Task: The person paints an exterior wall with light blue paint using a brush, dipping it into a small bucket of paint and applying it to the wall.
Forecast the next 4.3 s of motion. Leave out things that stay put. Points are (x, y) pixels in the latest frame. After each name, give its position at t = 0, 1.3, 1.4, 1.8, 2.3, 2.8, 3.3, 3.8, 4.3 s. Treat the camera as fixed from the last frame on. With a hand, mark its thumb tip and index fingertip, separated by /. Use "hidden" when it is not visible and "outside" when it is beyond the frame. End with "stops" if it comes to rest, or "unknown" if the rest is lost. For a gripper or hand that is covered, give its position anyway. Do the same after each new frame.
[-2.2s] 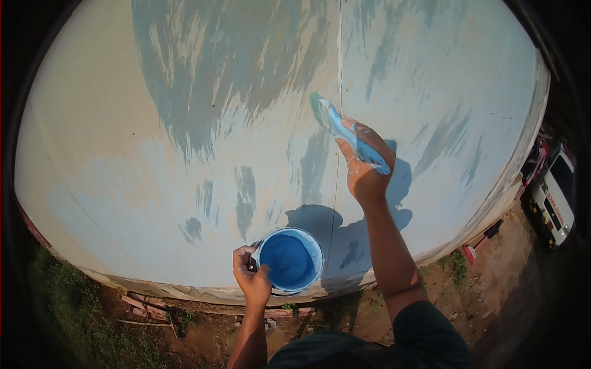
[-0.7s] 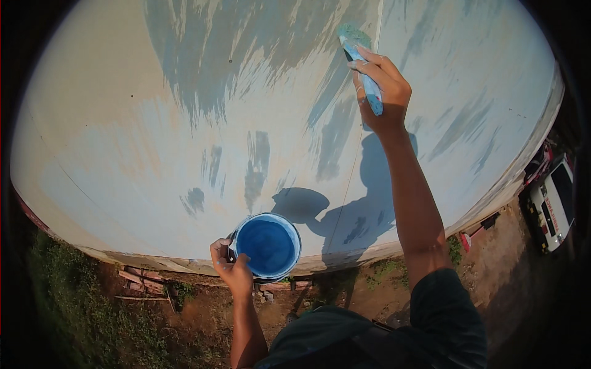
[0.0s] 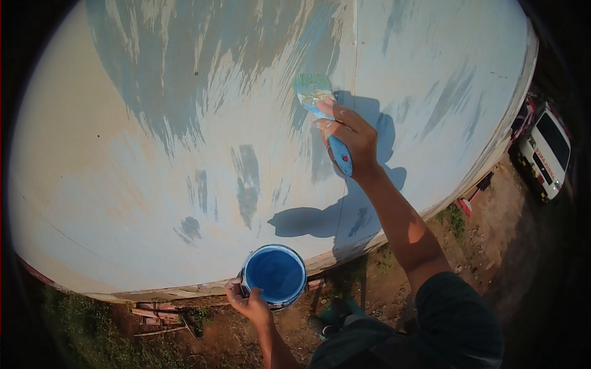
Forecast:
small blue paint bucket: (274, 276) (289, 260) (296, 257) (307, 252) (313, 249) (317, 244) (307, 244) (316, 241) (314, 240)
blue-handled paintbrush: (326, 120) (371, 130) (375, 134) (365, 159) (358, 180) (357, 153) (369, 173) (367, 198) (361, 197)
left hand: (256, 289)/(241, 282) (269, 272)/(256, 264) (273, 270)/(260, 262) (284, 264)/(271, 254) (290, 259)/(277, 247) (296, 253)/(286, 240) (287, 252)/(277, 240) (297, 249)/(286, 239) (297, 247)/(287, 235)
right hand: (324, 134)/(323, 128) (363, 144)/(362, 139) (369, 148)/(369, 143) (363, 169)/(363, 162) (357, 187)/(357, 181) (353, 162)/(353, 155) (366, 180)/(367, 173) (364, 202)/(366, 195) (360, 199)/(362, 195)

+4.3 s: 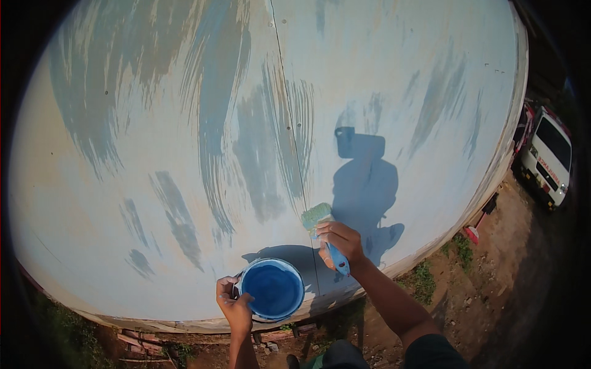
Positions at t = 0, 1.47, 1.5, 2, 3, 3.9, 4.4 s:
small blue paint bucket: (272, 289) (269, 292) (267, 292) (258, 300) (190, 329) (159, 341) (176, 346)
blue-handled paintbrush: (326, 237) (330, 219) (328, 219) (325, 235) (207, 339) (183, 347) (184, 333)
left hand: (250, 295)/(237, 282) (247, 286)/(244, 271) (245, 287)/(243, 272) (234, 295)/(230, 283) (176, 332)/(169, 329) (162, 352)/(159, 355) (169, 354)/(165, 354)
right hand: (325, 240)/(327, 235) (317, 219)/(320, 209) (315, 221)/(317, 213) (314, 239)/(309, 234) (212, 340)/(202, 340) (185, 344)/(179, 342) (186, 336)/(185, 329)

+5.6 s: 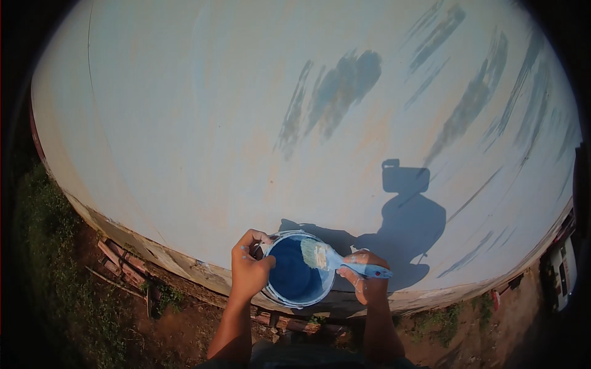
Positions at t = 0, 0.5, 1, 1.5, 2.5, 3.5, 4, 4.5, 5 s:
small blue paint bucket: (297, 268) (247, 283) (191, 280) (183, 278) (176, 278) (185, 280) (185, 282) (213, 291) (227, 283)
blue-handled paintbrush: (340, 263) (301, 259) (240, 242) (250, 230) (229, 270) (225, 223) (250, 280) (250, 262) (249, 297)
left hand: (271, 260)/(267, 246) (227, 273)/(223, 260) (174, 272)/(170, 260) (168, 271)/(164, 258) (160, 273)/(156, 259) (170, 276)/(166, 262) (170, 279)/(165, 266) (196, 283)/(193, 267) (203, 274)/(197, 260)
right hand: (338, 272)/(345, 262) (317, 266)/(317, 261) (238, 260)/(233, 255) (246, 247)/(243, 244) (234, 281)/(226, 273) (226, 240)/(218, 235) (252, 292)/(247, 287) (254, 276)/(249, 269) (257, 306)/(254, 300)

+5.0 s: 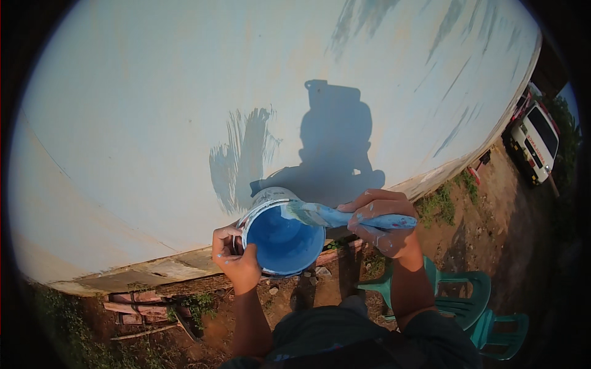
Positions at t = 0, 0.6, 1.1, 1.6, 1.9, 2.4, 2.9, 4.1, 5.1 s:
small blue paint bucket: (283, 234) (364, 194) (408, 209) (416, 216) (418, 217) (383, 224) (320, 232) (301, 231) (308, 230)
blue-handled paintbrush: (344, 219) (361, 215) (403, 231) (444, 213) (440, 214) (405, 205) (378, 174) (367, 203) (374, 176)
left hand: (250, 244)/(238, 232) (338, 221)/(339, 228) (388, 230)/(392, 236) (395, 221)/(397, 217) (398, 218)/(399, 211) (362, 229)/(358, 223) (296, 240)/(286, 236) (277, 236)/(268, 227) (283, 234)/(275, 223)
right hand: (353, 225)/(356, 215) (369, 239)/(356, 224) (404, 240)/(402, 232) (448, 215)/(449, 211) (449, 215)/(449, 212) (419, 208)/(414, 207) (385, 175)/(383, 173) (372, 200)/(372, 199) (378, 178)/(378, 176)

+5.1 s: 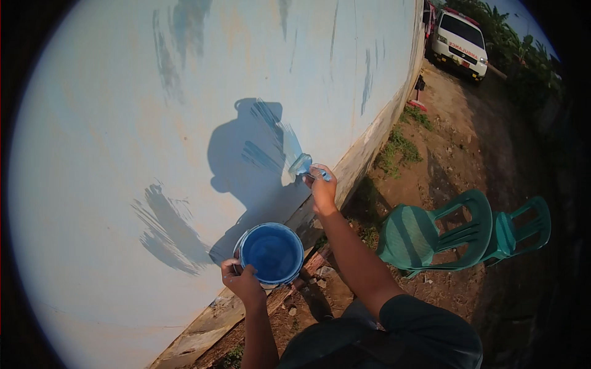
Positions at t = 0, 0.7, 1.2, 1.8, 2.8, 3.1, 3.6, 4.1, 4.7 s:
small blue paint bucket: (271, 254) (279, 239) (285, 230) (290, 214) (299, 216) (309, 208) (311, 209) (313, 207) (304, 222)
blue-handled paintbrush: (307, 168) (317, 147) (326, 165) (337, 168) (348, 131) (358, 156) (359, 131) (353, 122) (325, 144)
left hand: (252, 269)/(237, 264) (260, 253)/(246, 247) (265, 243)/(251, 236) (271, 230)/(259, 223) (285, 233)/(274, 230) (290, 225)/(280, 223) (293, 227)/(284, 226) (298, 225)/(288, 222) (290, 238)/(278, 237)
right hand: (312, 168)/(312, 166) (324, 147)/(323, 147) (331, 160)/(331, 160) (342, 167)/(341, 166) (355, 135)/(355, 134) (356, 153)/(355, 153) (360, 134)/(360, 132) (360, 129)/(360, 127) (336, 150)/(334, 151)

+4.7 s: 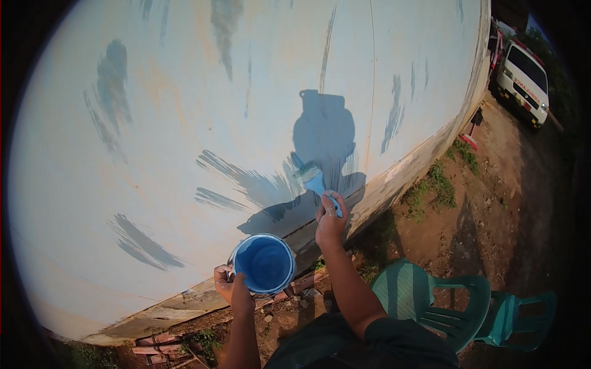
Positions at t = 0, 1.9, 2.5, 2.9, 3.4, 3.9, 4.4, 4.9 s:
small blue paint bucket: (262, 264) (225, 289) (215, 303) (217, 301) (203, 299) (192, 295) (192, 297) (201, 298)
blue-handled paintbrush: (318, 187) (288, 219) (294, 234) (255, 201) (291, 235) (215, 232) (228, 228) (202, 293)
left hand: (244, 274)/(231, 271) (208, 299)/(196, 297) (201, 311)/(189, 306) (202, 309)/(190, 304) (188, 308)/(177, 307) (180, 306)/(169, 304) (180, 306)/(168, 304) (185, 299)/(176, 297)
right hand: (327, 197)/(326, 197) (287, 220)/(287, 219) (302, 234)/(302, 232) (263, 208)/(266, 203) (288, 231)/(289, 230) (220, 244)/(221, 239) (225, 227)/(228, 225) (208, 299)/(208, 288)

